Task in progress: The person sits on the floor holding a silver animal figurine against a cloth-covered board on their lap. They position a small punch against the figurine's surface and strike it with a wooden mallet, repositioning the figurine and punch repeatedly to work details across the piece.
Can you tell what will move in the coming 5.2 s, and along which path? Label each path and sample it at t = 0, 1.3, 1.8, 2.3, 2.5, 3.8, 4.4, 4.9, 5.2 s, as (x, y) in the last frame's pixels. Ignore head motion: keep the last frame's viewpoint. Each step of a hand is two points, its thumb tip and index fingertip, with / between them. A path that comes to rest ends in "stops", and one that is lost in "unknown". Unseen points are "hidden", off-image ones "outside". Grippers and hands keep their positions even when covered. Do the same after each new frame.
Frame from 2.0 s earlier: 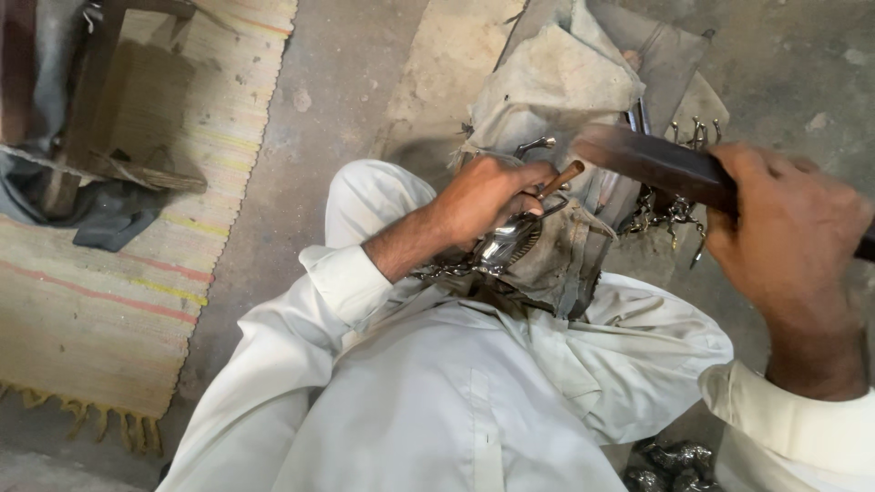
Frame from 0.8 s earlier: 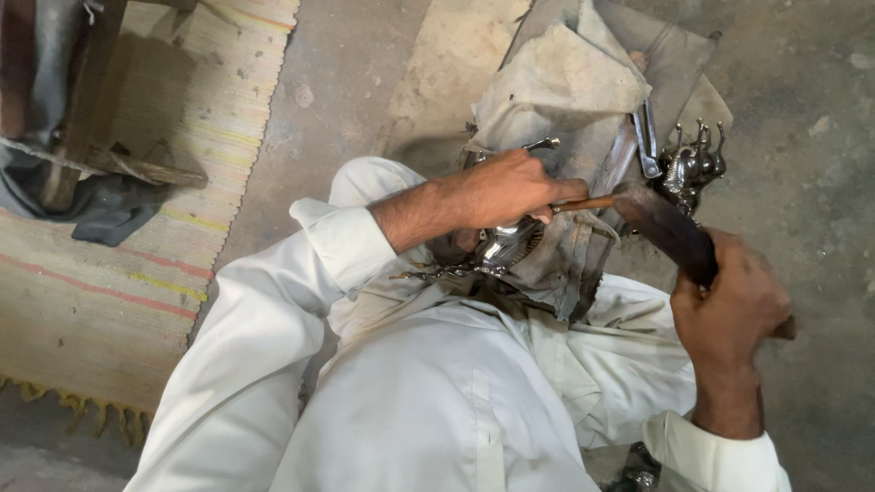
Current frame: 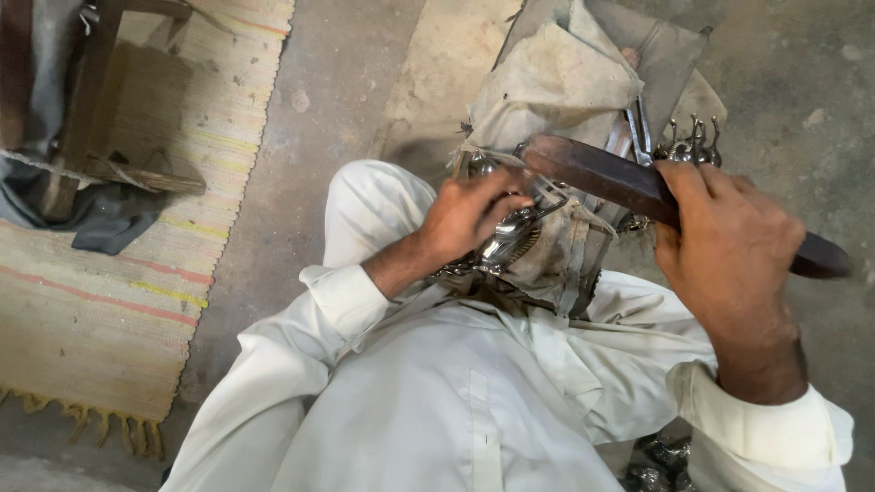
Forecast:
dark wooden mallet bar: (677, 202) (733, 184) (693, 138) (678, 136) (664, 126) (705, 226) (728, 223) (714, 148) (694, 153)
small brown punch: (520, 180) (561, 176) (518, 159) (495, 176) (485, 167) (567, 190) (565, 180) (550, 154) (536, 153)
left hand: (528, 201)/(524, 173) (541, 197)/(548, 172) (522, 183)/(505, 161) (515, 191)/(492, 174) (513, 186)/(489, 172) (542, 205)/(560, 183) (535, 194)/(556, 172) (523, 187)/(538, 156) (531, 189)/(523, 158)
right hand: (672, 230)/(673, 185) (694, 208)/(731, 182) (684, 167)/(669, 121) (672, 167)/(653, 122) (653, 142)/(638, 103) (699, 240)/(708, 208) (695, 236)/(728, 226) (699, 186)/(729, 158) (685, 179)/(693, 137)

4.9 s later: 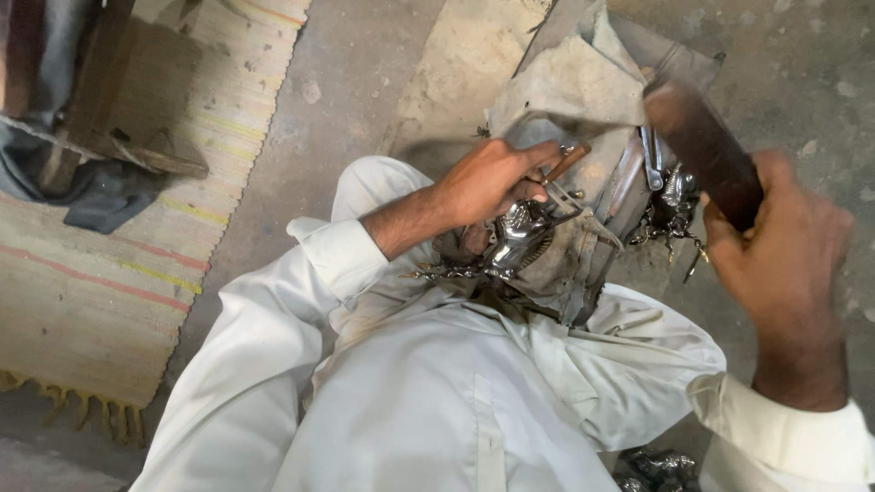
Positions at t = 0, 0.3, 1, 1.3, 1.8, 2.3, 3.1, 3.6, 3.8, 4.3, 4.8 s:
dark wooden mallet bar: (725, 171) (705, 174) (718, 215) (720, 228) (715, 208) (714, 144) (724, 124) (712, 189) (727, 208) (732, 205) (685, 148)
small brown punch: (562, 165) (549, 163) (560, 190) (558, 197) (554, 181) (545, 160) (528, 170) (546, 188) (555, 199) (544, 183) (520, 168)
left hand: (533, 195)/(550, 166) (541, 198)/(536, 167) (525, 204)/(555, 181) (528, 212)/(554, 190) (529, 199)/(547, 175) (534, 191)/(531, 169) (522, 195)/(519, 176) (513, 200)/(543, 178) (524, 205)/(555, 190) (517, 196)/(549, 167) (515, 194)/(517, 173)
right hand: (707, 207)/(738, 182) (694, 200)/(705, 159) (723, 238)/(723, 194) (698, 246)/(718, 220) (703, 225)/(716, 189) (697, 175)/(716, 119) (690, 156)/(732, 125) (712, 206)/(714, 171) (711, 221)/(721, 186) (719, 221)/(740, 192) (697, 177)/(670, 121)

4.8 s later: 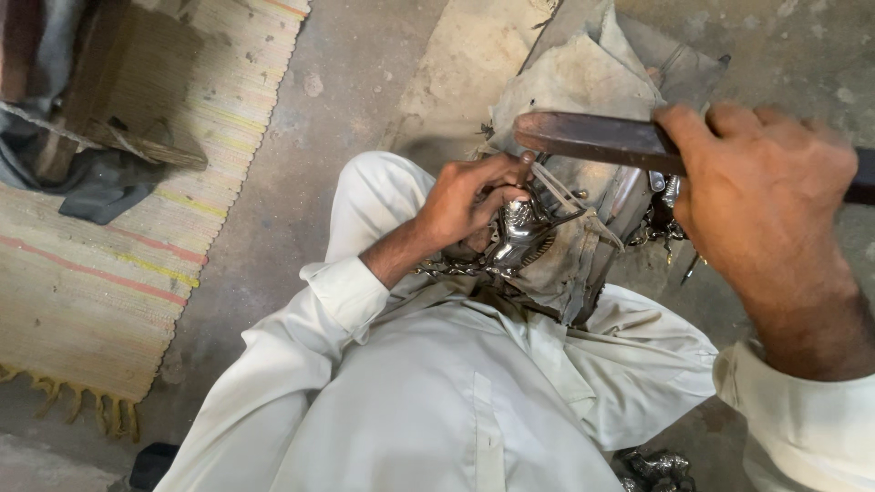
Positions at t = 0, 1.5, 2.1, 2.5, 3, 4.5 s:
dark wooden mallet bar: (690, 152) (717, 114) (709, 177) (717, 195) (744, 109) (686, 105)
small brown punch: (524, 168) (540, 146) (575, 163) (582, 166) (551, 148) (520, 158)
left hand: (518, 193)/(521, 173) (540, 182)/(542, 152) (553, 193)/(571, 160) (555, 192)/(579, 162) (542, 182)/(547, 148) (522, 183)/(520, 153)
right hand: (701, 181)/(676, 124) (707, 133)/(701, 79) (690, 201)/(717, 183) (708, 217)/(724, 188) (706, 146)/(751, 132) (663, 125)/(660, 77)

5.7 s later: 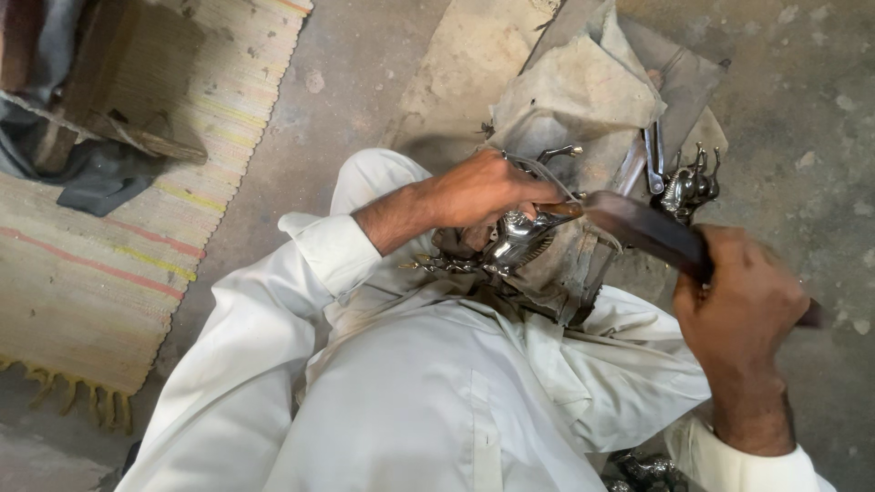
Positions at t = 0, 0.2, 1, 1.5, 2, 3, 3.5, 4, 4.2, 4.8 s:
dark wooden mallet bar: (694, 256) (684, 263) (575, 373) (531, 346) stops
small brown punch: (558, 210) (559, 218) (437, 239) (500, 286) (501, 289) (490, 284) (522, 294) (478, 217) (461, 188) (464, 185)
silver deer figurine: (514, 239) (513, 240) (514, 220) (521, 214) (524, 217) (521, 215) (540, 226) (561, 231) (555, 228) (526, 222)
beige cloth strap: (545, 174) (545, 174) (545, 174) (545, 174) (546, 180) (555, 171) (556, 195) (566, 197) (570, 196) (543, 195)
left hand: (520, 205)/(557, 198) (513, 208)/(556, 205) (441, 235)/(451, 230) (503, 293)/(492, 286) (514, 301)/(499, 289) (502, 300)/(481, 292) (539, 307)/(520, 298) (546, 304)/(538, 284) (506, 247)/(471, 197) (471, 252)/(453, 214)
right hand: (693, 272)/(704, 240) (687, 275)/(696, 245) (577, 346)/(594, 325) (587, 239)/(600, 220) (580, 219)/(599, 200) (611, 176)/(618, 162) (597, 223)/(604, 207) (600, 247)/(611, 224) (599, 239)/(603, 217) (571, 228)/(577, 221)

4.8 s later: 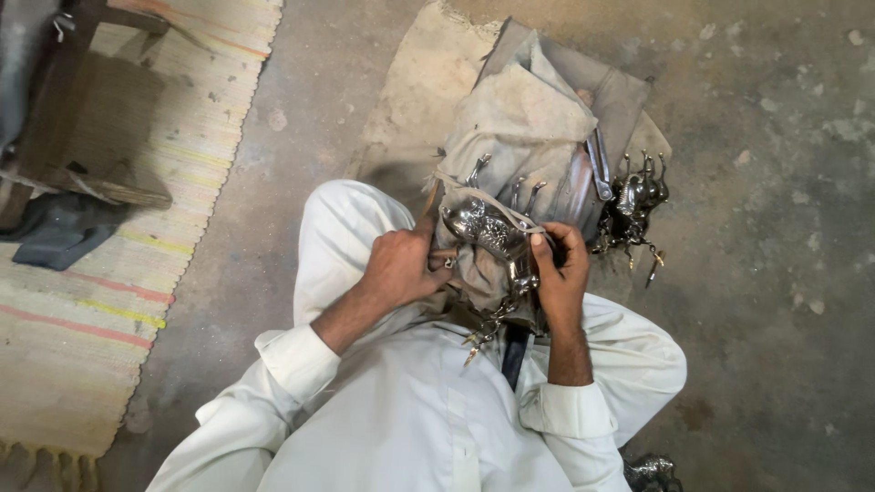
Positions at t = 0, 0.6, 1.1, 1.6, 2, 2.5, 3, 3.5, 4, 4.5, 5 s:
dark wooden mallet bar: (515, 354) (515, 354) (515, 354) (515, 354) (515, 354) (515, 354) (513, 350) (594, 302) (685, 208) (685, 162) (677, 174)
small brown punch: (432, 205) (434, 197) (433, 204) (434, 200) (433, 202) (427, 180) (464, 157) (544, 170) (550, 176) stops
silver deer figurine: (495, 235) (498, 234) (504, 234) (505, 231) (504, 232) (502, 235) (502, 235) (512, 245) stops
beige cloth strap: (499, 206) (502, 199) (505, 208) (511, 229) (512, 224) (522, 199) (570, 197) stops
left hand: (445, 269)/(425, 234) (470, 228)/(462, 181) (469, 226)/(454, 197) (465, 217)/(447, 199) (465, 219)/(447, 198) (434, 196)/(440, 159) (477, 189)/(475, 157) (539, 211)/(537, 187) (544, 212)/(541, 183) (543, 212)/(535, 188) (551, 215)/(546, 184)
right hand: (537, 237)/(542, 230) (554, 227)/(551, 211) (554, 264)/(554, 245) (557, 261)/(556, 243) (556, 261)/(556, 244) (559, 267)/(555, 255) (521, 330)/(532, 305) (586, 318)/(578, 305) (643, 236)/(661, 212) (671, 194)/(679, 161) (651, 204)/(675, 171)

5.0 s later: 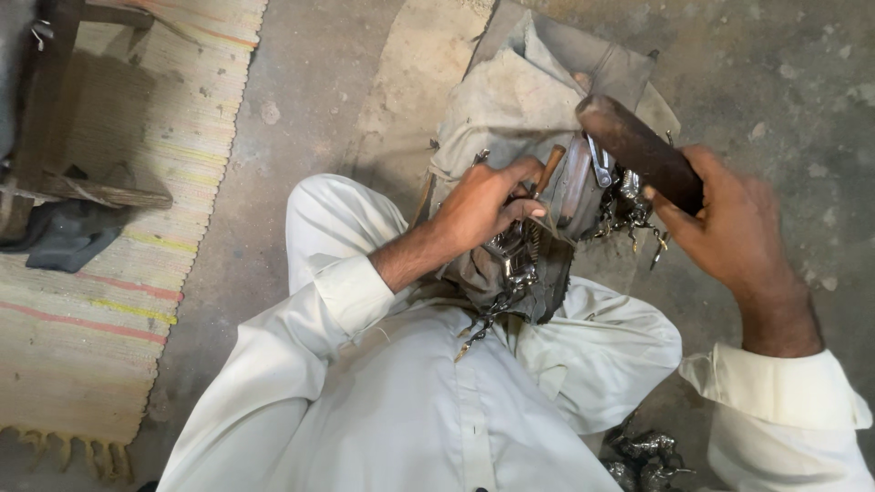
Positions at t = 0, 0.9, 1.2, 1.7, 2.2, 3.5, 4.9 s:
dark wooden mallet bar: (670, 172) (674, 249) (672, 239) (679, 159) (672, 192) (717, 275) (713, 183)
small brown punch: (547, 174) (580, 212) (558, 181) (544, 176) (543, 179) (584, 233) (548, 189)
left hand: (545, 210)/(540, 178) (546, 237)/(564, 218) (543, 220)/(547, 187) (535, 214)/(531, 186) (538, 216)/(532, 188) (542, 255)/(566, 235) (540, 225)/(538, 196)
right hand: (647, 197)/(673, 161) (670, 271)/(683, 246) (647, 270)/(667, 251) (661, 189)/(680, 159) (650, 218)/(672, 185) (665, 284)/(679, 286) (671, 211)/(712, 199)

